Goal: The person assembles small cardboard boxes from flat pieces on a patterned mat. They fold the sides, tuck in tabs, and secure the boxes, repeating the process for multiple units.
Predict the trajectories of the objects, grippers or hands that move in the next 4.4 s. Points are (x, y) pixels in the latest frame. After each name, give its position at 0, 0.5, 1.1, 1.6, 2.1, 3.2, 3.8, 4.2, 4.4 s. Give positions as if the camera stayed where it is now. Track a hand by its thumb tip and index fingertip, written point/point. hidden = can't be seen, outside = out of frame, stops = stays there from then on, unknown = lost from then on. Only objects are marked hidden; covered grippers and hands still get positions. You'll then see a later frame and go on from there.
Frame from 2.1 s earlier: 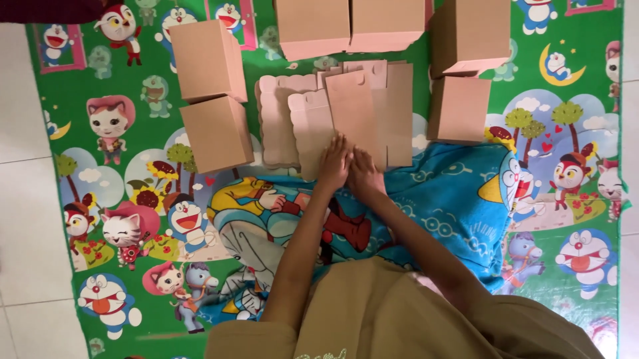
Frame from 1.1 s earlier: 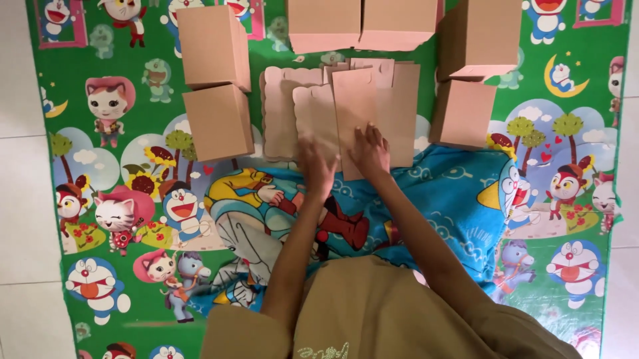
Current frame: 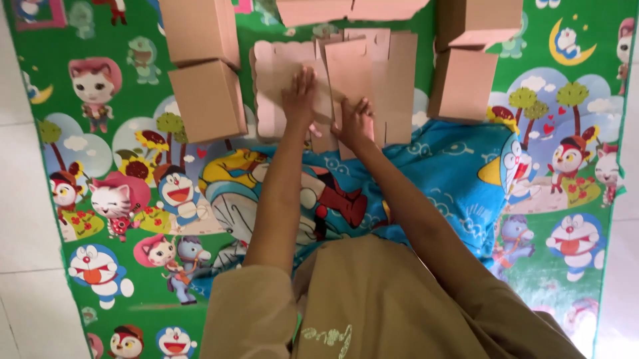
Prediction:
brown cardboard box blank: (344, 97) (341, 104) (357, 110) (353, 118) (357, 118) (354, 119) (357, 121) (355, 128) (355, 129)
left hand: (313, 99)/(316, 73) (320, 145)/(322, 137) (323, 130)/(315, 126) (367, 137)/(350, 106) (358, 138)/(350, 112) (361, 155)/(335, 124) (335, 140)/(338, 110) (357, 167)/(338, 131) (362, 184)/(344, 140)
right hand: (335, 122)/(348, 96) (342, 119)/(346, 104) (395, 129)/(405, 112) (368, 137)/(395, 108) (363, 130)/(365, 114) (357, 98)/(366, 88) (359, 149)/(352, 99) (357, 156)/(359, 103) (367, 166)/(385, 138)

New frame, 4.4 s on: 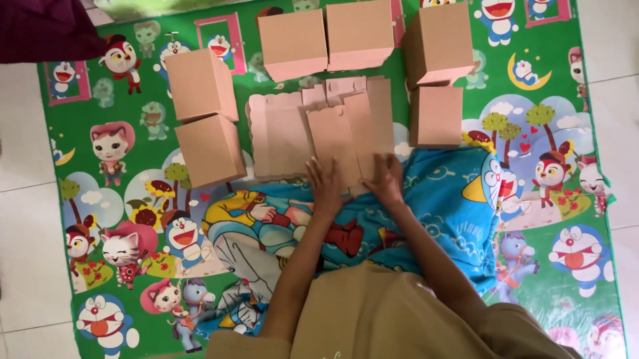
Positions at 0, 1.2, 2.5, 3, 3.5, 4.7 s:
brown cardboard box blank: (344, 147) (351, 130) (331, 124) (330, 115) (324, 115) (324, 123)
left hand: (357, 199)/(336, 158) (342, 173)/(330, 146) (335, 143)/(325, 138) (351, 141)/(330, 129) (344, 142)/(313, 126) (342, 155)/(337, 135)
right hand: (359, 180)/(373, 152) (381, 163)/(386, 153) (380, 149)/(387, 142) (354, 149)/(367, 141) (346, 146)/(353, 136) (343, 156)/(356, 136)

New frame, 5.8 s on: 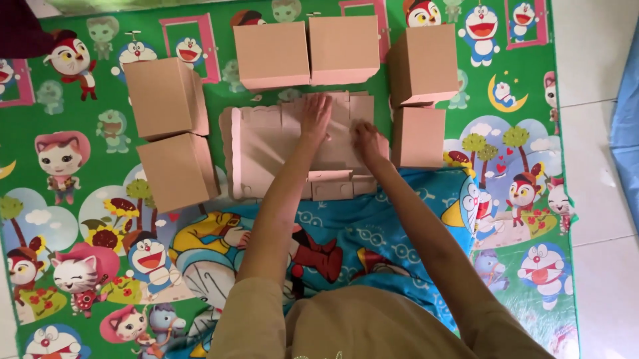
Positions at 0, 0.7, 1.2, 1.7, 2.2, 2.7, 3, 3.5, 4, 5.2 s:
left hand: (330, 125)/(328, 98) (328, 135)/(331, 124) (327, 166)/(332, 129) (330, 162)/(317, 129) (320, 147)/(316, 125) (334, 175)/(314, 133) (310, 148)/(296, 107) (303, 161)/(308, 126) (325, 164)/(312, 129) (261, 203)/(268, 181)
right hand: (355, 144)/(357, 129) (348, 162)/(353, 121) (350, 162)/(337, 123) (351, 164)/(331, 129) (350, 164)/(341, 125) (349, 172)/(346, 132) (352, 170)/(349, 130) (352, 166)/(337, 128) (356, 166)/(328, 131) (379, 165)/(378, 154)

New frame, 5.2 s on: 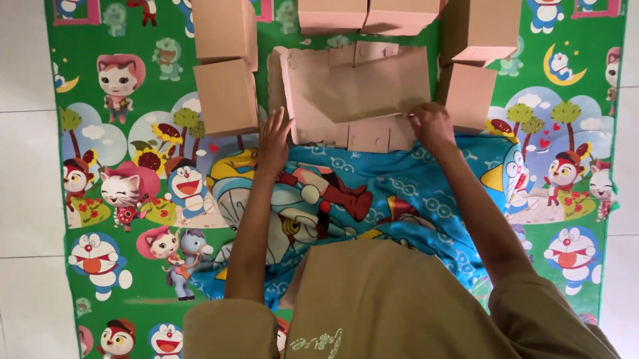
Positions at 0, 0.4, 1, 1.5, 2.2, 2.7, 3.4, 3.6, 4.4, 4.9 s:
brown cardboard box blank: (354, 92) (346, 86) (348, 81) (355, 85) (356, 84) (353, 88) (356, 92) (352, 91) (349, 102) (354, 101)
left hand: (283, 141)/(293, 119) (293, 129)/(286, 122) (292, 116)/(292, 103) (305, 125)/(308, 99) (316, 133)/(305, 108) (328, 159)/(308, 124) (297, 103)/(286, 57) (294, 107)/(289, 82) (290, 101)/(289, 89) (305, 120)/(291, 91)
right hand: (406, 120)/(407, 109) (320, 141)/(312, 122) (319, 114)/(314, 112) (320, 106)/(324, 99) (316, 120)/(328, 93) (323, 125)/(324, 92) (299, 63)/(295, 54) (307, 80)/(302, 74) (315, 107)/(295, 86) (314, 123)/(295, 89)

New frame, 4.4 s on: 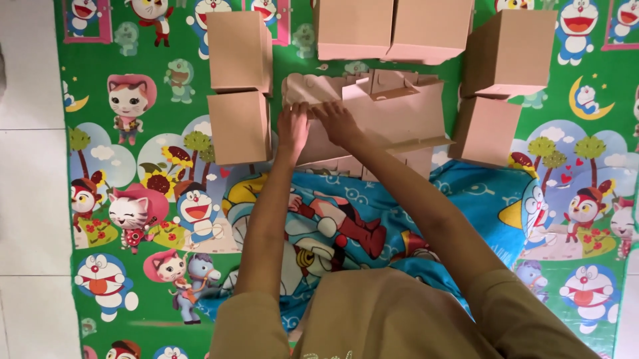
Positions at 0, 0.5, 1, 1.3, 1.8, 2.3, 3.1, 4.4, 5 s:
brown cardboard box blank: (365, 122) (370, 121) (366, 121) (367, 111) (348, 131) (412, 167) (373, 206) (390, 190) (419, 148)
left hand: (307, 119)/(306, 108) (322, 139)/(310, 111) (329, 140)/(311, 107) (327, 127)/(304, 99) (427, 157)/(425, 137) (420, 182)/(410, 179) (401, 223)/(395, 212) (420, 223)/(410, 192) (462, 182)/(443, 174)
right hand: (331, 125)/(312, 105) (329, 141)/(312, 107) (323, 138)/(308, 104) (328, 123)/(325, 101) (400, 152)/(410, 159) (454, 200)/(455, 204) (422, 227)/(427, 225) (419, 229)/(430, 227) (409, 202)/(440, 191)

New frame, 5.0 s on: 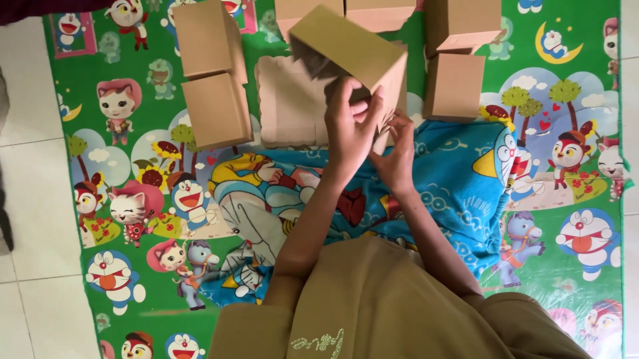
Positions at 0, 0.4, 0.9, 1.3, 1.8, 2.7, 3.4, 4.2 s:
brown cardboard box blank: (354, 75) (346, 82) (344, 108) (344, 105) (344, 115) (338, 122) (337, 120) (328, 103)
left hand: (385, 89)/(370, 87) (382, 91)/(383, 76) (375, 148)/(369, 125) (383, 133)/(368, 117) (362, 132)/(359, 130) (374, 131)/(369, 127) (364, 133)/(364, 122) (310, 127)/(311, 127)
right hand: (364, 140)/(390, 123) (377, 126)/(385, 121) (379, 134)/(382, 135) (375, 102)/(385, 103) (379, 116)/(385, 113) (380, 129)/(377, 127) (370, 124)/(373, 122) (399, 121)/(397, 118)

